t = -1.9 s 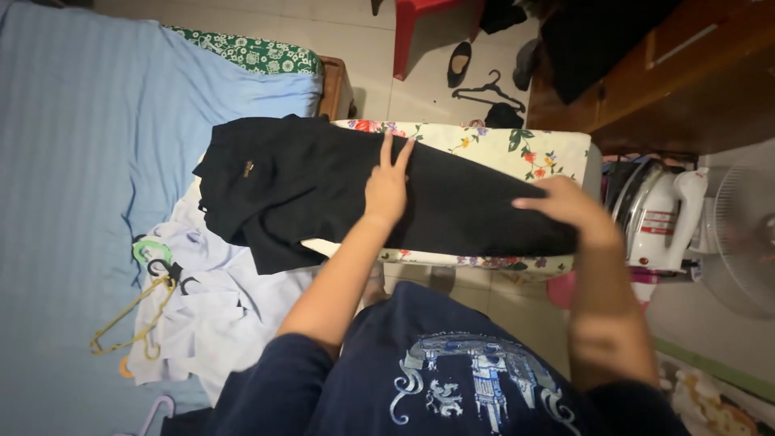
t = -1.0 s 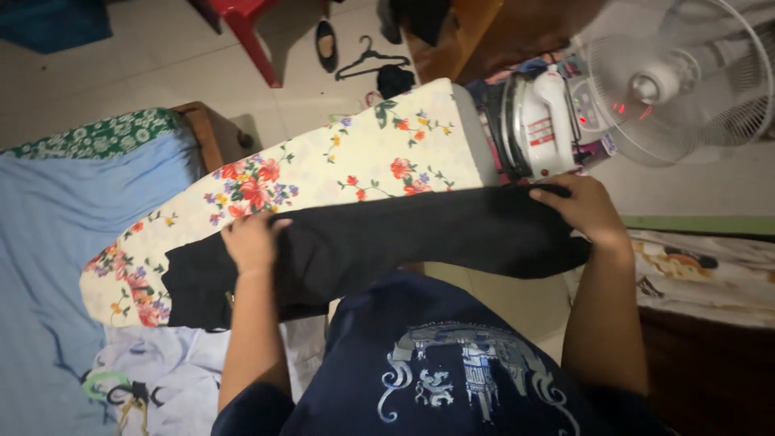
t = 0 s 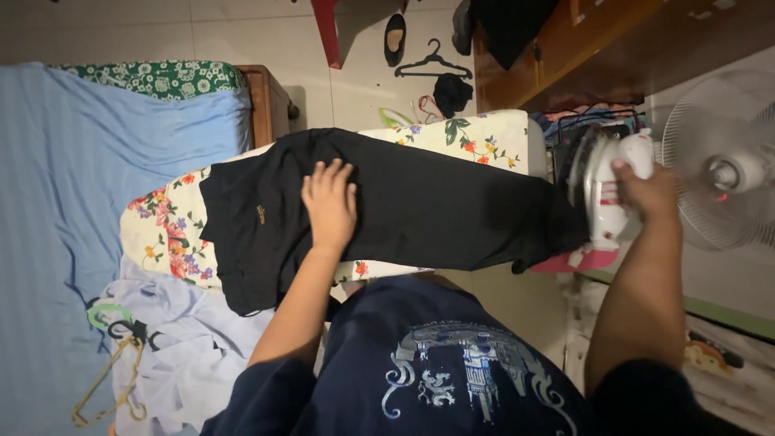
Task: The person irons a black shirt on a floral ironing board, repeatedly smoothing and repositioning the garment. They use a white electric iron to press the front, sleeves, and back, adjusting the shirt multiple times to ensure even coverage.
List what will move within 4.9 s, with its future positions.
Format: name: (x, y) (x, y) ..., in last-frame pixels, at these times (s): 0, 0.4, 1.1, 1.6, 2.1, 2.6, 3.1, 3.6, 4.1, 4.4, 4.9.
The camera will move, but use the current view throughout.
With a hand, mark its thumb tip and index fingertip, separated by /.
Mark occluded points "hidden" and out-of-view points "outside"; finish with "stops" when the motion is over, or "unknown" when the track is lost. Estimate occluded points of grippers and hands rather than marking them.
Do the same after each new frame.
black garment (trousers): (375, 206) (375, 206) (420, 174) (381, 196) (381, 196) (358, 188) (327, 190) (315, 185) (319, 184) (303, 191) (303, 191)
white electric iron: (609, 190) (613, 247) (472, 194) (459, 209) (456, 203) (386, 221) (384, 197) (334, 216) (339, 219) (295, 201) (384, 162)
left hand: (352, 186)/(347, 166) (372, 201)/(376, 178) (378, 180)/(356, 149) (326, 213)/(336, 177) (306, 188)/(297, 172) (243, 159)/(221, 138) (224, 179)/(193, 171) (217, 194)/(157, 193) (186, 160)/(170, 165) (164, 167)/(134, 150) (226, 200)/(205, 183)
right hand: (615, 164)/(628, 172) (618, 227)/(635, 238) (471, 181)/(487, 188) (451, 218)/(452, 197) (451, 201)/(471, 198) (371, 225)/(392, 210) (363, 199)/(380, 195) (322, 224)/(322, 203) (320, 217)/(324, 206) (268, 204)/(288, 189) (368, 154)/(385, 147)

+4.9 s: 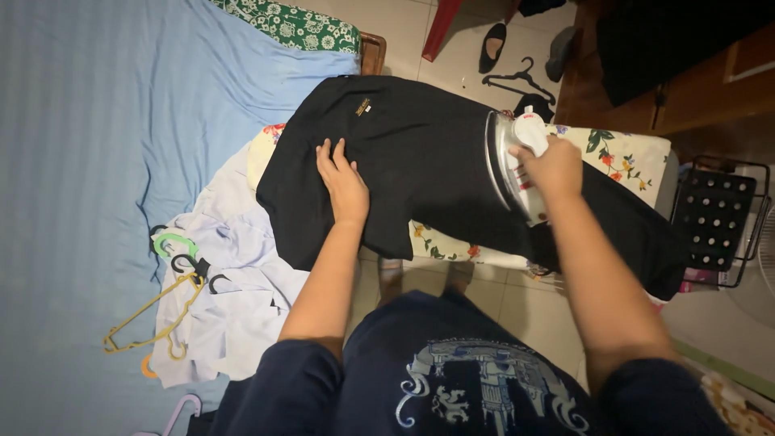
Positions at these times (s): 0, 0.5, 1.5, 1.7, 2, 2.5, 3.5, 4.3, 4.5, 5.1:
white electric iron: (519, 163) (425, 175) (422, 164) (497, 163) (507, 165) (443, 184) (553, 180) (594, 237) (660, 268) (744, 213)
left hand: (353, 164)/(341, 141) (349, 169)/(347, 159) (357, 169)/(350, 162) (358, 167)/(351, 160) (358, 168)/(354, 163) (350, 172)/(351, 167) (359, 173)/(357, 169) (526, 171)/(540, 162) (565, 183)/(583, 175) (650, 196)/(662, 183)
right hand: (512, 151)/(528, 149) (413, 165)/(435, 162) (412, 154)/(421, 158) (492, 146)/(502, 159) (501, 153)/(516, 156) (434, 180)/(445, 186) (549, 163)/(572, 166) (599, 224)/(617, 239) (670, 252)/(678, 264) (759, 197)/outside

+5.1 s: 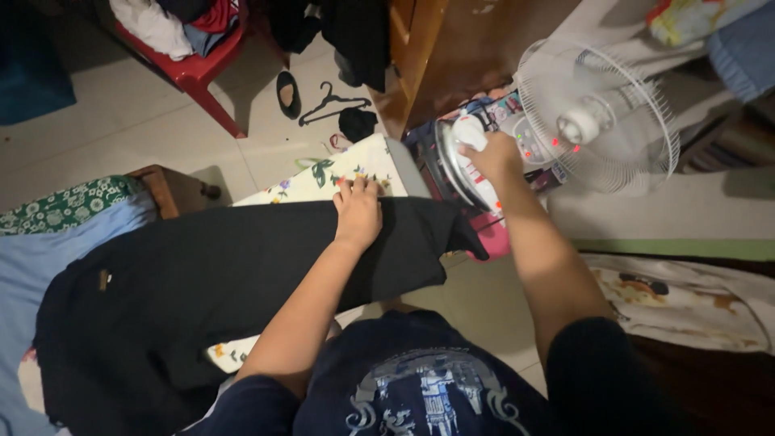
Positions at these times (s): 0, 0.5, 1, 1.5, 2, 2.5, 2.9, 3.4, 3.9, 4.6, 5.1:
black garment (trousers): (242, 279) (242, 279) (219, 292) (234, 297) (100, 171) (82, 137) (101, 173) (150, 211) (257, 268) (198, 319) (239, 303)
white electric iron: (467, 163) (480, 173) (452, 185) stops
left hand: (376, 206)/(377, 191) (382, 212)/(374, 203) (320, 283)/(318, 259) (92, 320)/(99, 304) outside outside outside outside (97, 400)/(101, 392) (207, 292)/(182, 267) (245, 256)/(233, 240)
right hand: (460, 151)/(482, 143) (469, 161)/(484, 156) (350, 276)/(348, 257) (324, 292)/(313, 273) (102, 305)/(94, 227) (169, 98)/(131, 60) (230, 18)/(214, 3) (322, 173)/(302, 170) (358, 265)/(358, 269) (209, 161)/(187, 130) (336, 301)/(328, 274)

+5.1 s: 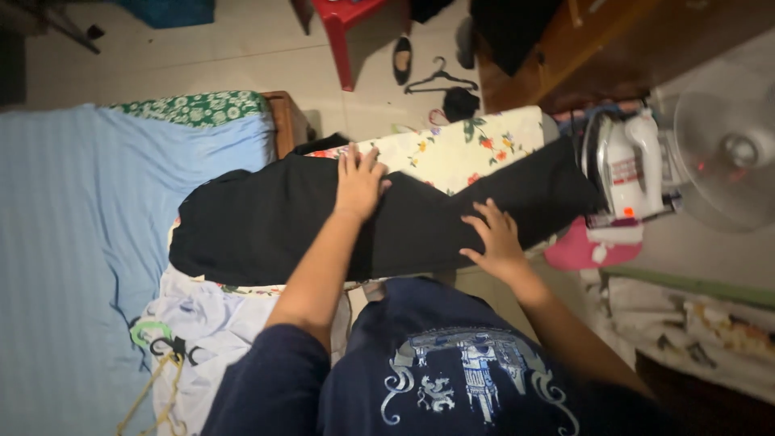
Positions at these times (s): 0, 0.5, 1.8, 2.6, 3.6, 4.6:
black garment (trousers): (369, 224) (389, 205) stops
white electric iron: (625, 166) (625, 166) (501, 195) (452, 206) (466, 203) (563, 195)
left hand: (389, 182)/(382, 163) (369, 159)/(358, 125) (407, 214)/(394, 190) (376, 221)/(367, 202) (349, 225)/(343, 207) (452, 226)/(456, 206)
right hand: (464, 251)/(468, 223) (437, 238)/(440, 208) (503, 183)/(520, 179) (442, 198)/(460, 201) (460, 212)/(462, 197) (561, 184)/(581, 187)

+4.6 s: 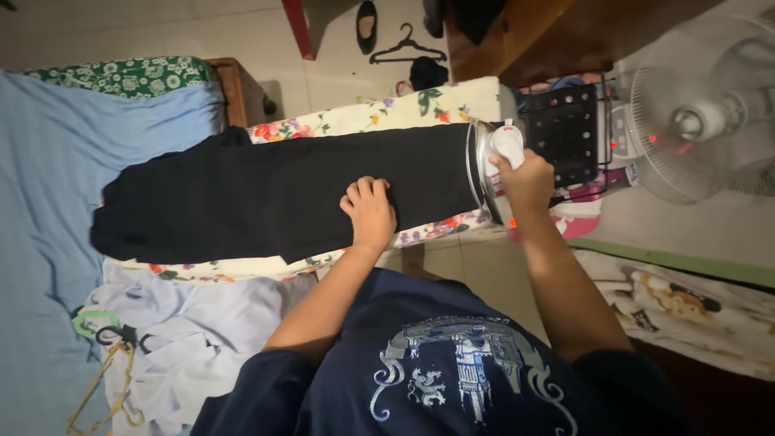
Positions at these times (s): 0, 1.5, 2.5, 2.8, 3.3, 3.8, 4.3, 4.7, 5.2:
black garment (trousers): (297, 196) (297, 196) (297, 196) (307, 199) (287, 187) (282, 175) (263, 183) (278, 186) (264, 188)
white electric iron: (498, 170) (521, 195) (574, 144) (560, 146) stops
left hand: (385, 204)/(386, 184) (386, 185)/(395, 173) (479, 175)/(481, 140) (412, 179)/(411, 145) (226, 227)/(177, 228) (209, 219)/(159, 216) (278, 249)/(220, 258) (285, 255)/(225, 262) (299, 210)/(285, 200)
right hand: (492, 158)/(513, 161) (519, 184)/(540, 191) (592, 121)/(617, 126) (418, 180)/(417, 160) (407, 153)/(399, 130) (426, 180)/(429, 164) (417, 92)/(437, 77) (445, 123)/(458, 105) (522, 125)/(559, 108)

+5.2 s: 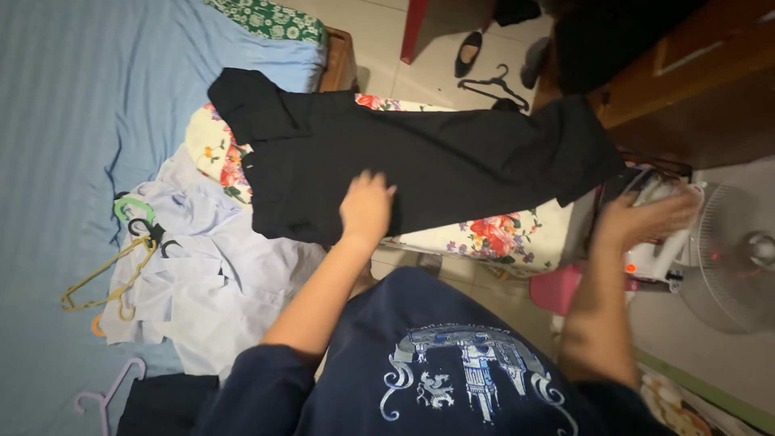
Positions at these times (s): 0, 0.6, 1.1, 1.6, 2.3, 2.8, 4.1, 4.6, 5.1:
white electric iron: (654, 230) (654, 232) (422, 198) (469, 155) (428, 169) (410, 190) (506, 183) (423, 189) (392, 186)
left hand: (393, 192)/(381, 178) (401, 180)/(387, 146) (316, 175)/(300, 155) (297, 181)/(296, 173) (300, 187)/(298, 170) (333, 190)/(320, 163) (413, 210)/(401, 171) (321, 216)/(293, 183) (347, 215)/(349, 195)
right hand: (636, 196)/(690, 194) (666, 205)/(684, 228) (410, 189)/(431, 187) (461, 132)/(483, 133) (419, 148)/(442, 153) (404, 177)/(418, 184) (505, 168)/(526, 172) (416, 184)/(425, 184) (382, 180)/(401, 181)

